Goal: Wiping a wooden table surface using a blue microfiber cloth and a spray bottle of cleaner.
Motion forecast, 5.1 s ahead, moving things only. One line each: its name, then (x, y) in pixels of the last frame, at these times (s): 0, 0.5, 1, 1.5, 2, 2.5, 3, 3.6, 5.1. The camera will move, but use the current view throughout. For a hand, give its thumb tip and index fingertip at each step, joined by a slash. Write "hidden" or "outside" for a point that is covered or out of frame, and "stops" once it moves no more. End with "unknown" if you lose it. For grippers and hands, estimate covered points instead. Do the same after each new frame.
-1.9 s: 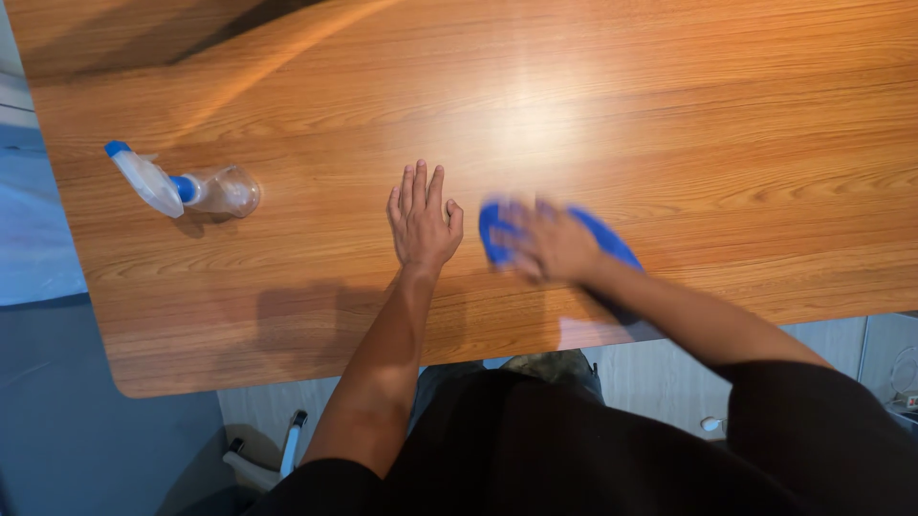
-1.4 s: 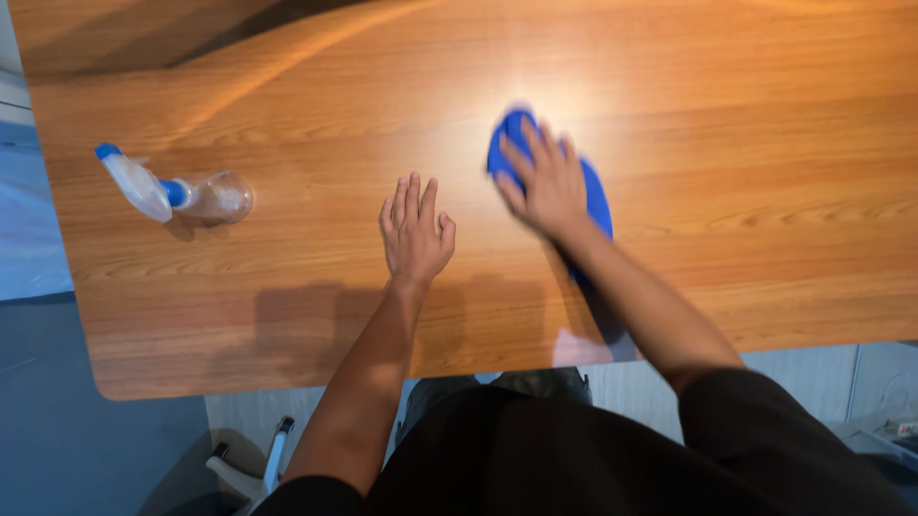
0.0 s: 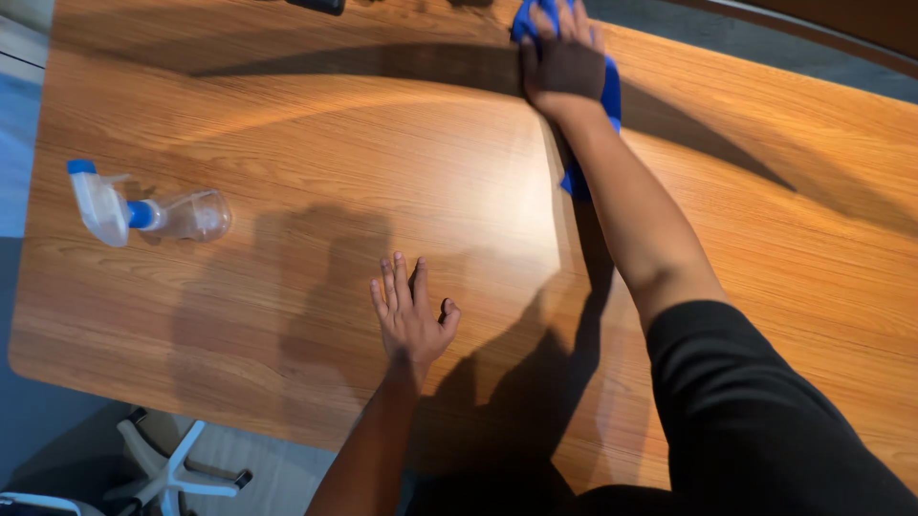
blue microfiber cloth: (577, 79) (563, 143) (585, 159) (610, 115) (761, 142) (517, 107) (600, 172) (588, 139) (624, 132)
left hand: (446, 300)/(419, 259) (439, 299)/(413, 259) (439, 297)/(412, 257) (438, 300)/(413, 261) (434, 302)/(410, 263) (430, 305)/(407, 266) (427, 303)/(404, 264) stops
right hand: (523, 48)/(536, 15) (503, 123)/(505, 89) (529, 143)/(534, 112) (555, 75)/(568, 52) (734, 79)/(765, 58) (455, 96)/(461, 66) (537, 166)/(538, 142) (523, 141)/(516, 110) (537, 97)/(550, 101)

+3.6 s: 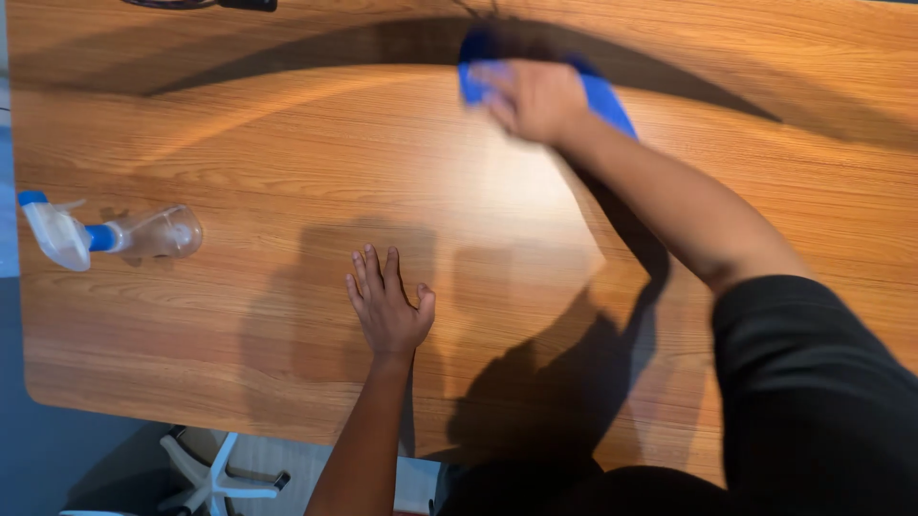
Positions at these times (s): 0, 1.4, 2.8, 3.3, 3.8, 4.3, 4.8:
blue microfiber cloth: (556, 90) (600, 77) hidden (538, 355) (582, 330) (537, 403) (575, 378)
left hand: (419, 285)/(390, 250) (413, 283)/(385, 249) (411, 279)/(384, 244) (416, 272)/(388, 235) (431, 258)/(404, 223) (434, 314)/(435, 289) (426, 368)/(429, 344)
right hand: (489, 103)/(477, 73) (501, 57)/(519, 59) unknown

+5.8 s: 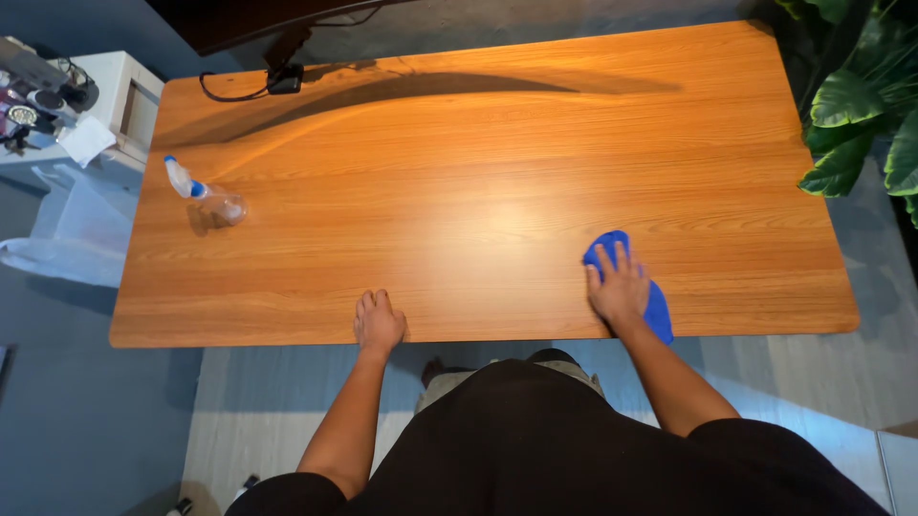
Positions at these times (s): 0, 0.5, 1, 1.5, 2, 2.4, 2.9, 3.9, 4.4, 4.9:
blue microfiber cloth: (633, 282) (515, 306) (535, 272) (530, 267) (497, 292) (650, 284) (705, 258) (606, 268) (484, 280) (637, 270)
left hand: (395, 312)/(384, 295) (398, 297)/(386, 279) (404, 279)/(404, 258) (403, 276)/(404, 251) (405, 272)/(399, 252) (401, 270)/(389, 252) (401, 274)/(386, 256) (409, 277)/(395, 267) (399, 280)/(394, 266) (402, 283)/(400, 270)
right hand: (587, 271)/(596, 247) (462, 339)/(445, 317) (484, 262)/(489, 237) (492, 248)/(499, 225) (442, 307)/(432, 282) (602, 277)/(605, 251) (661, 230)/(676, 213) (566, 252)/(580, 231) (429, 282)/(426, 256) (597, 245)/(612, 224)

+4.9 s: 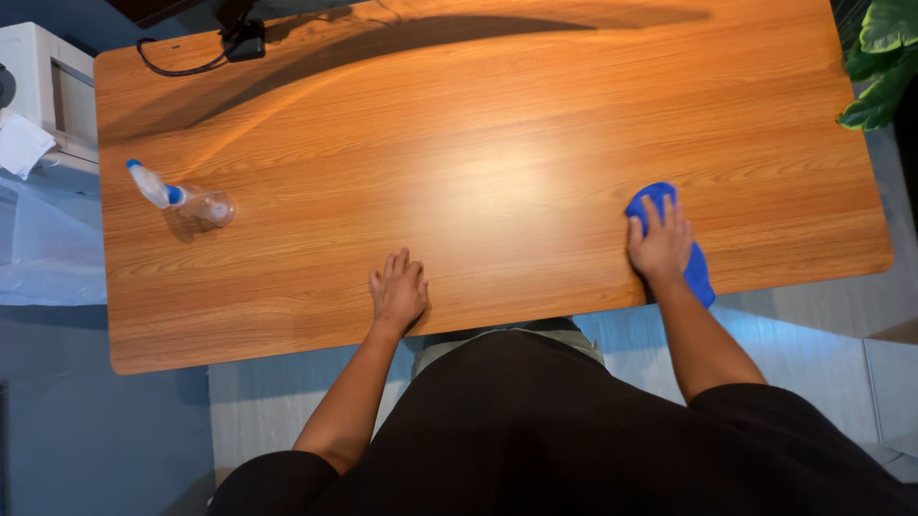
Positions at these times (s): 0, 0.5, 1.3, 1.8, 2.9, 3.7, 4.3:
blue microfiber cloth: (673, 244) (600, 272) (802, 231) (572, 271) (488, 123) (574, 58) (445, 71)
left hand: (424, 283)/(419, 269) (424, 277)/(422, 263) (429, 279)/(422, 262) (422, 273)/(412, 256) (391, 236)/(382, 217) stops
right hand: (628, 221)/(642, 196) (541, 298)/(528, 273) (756, 206)/(775, 189) (522, 313)/(504, 290) (431, 118)/(432, 94) (537, 39)/(555, 22) (387, 69)/(386, 45)

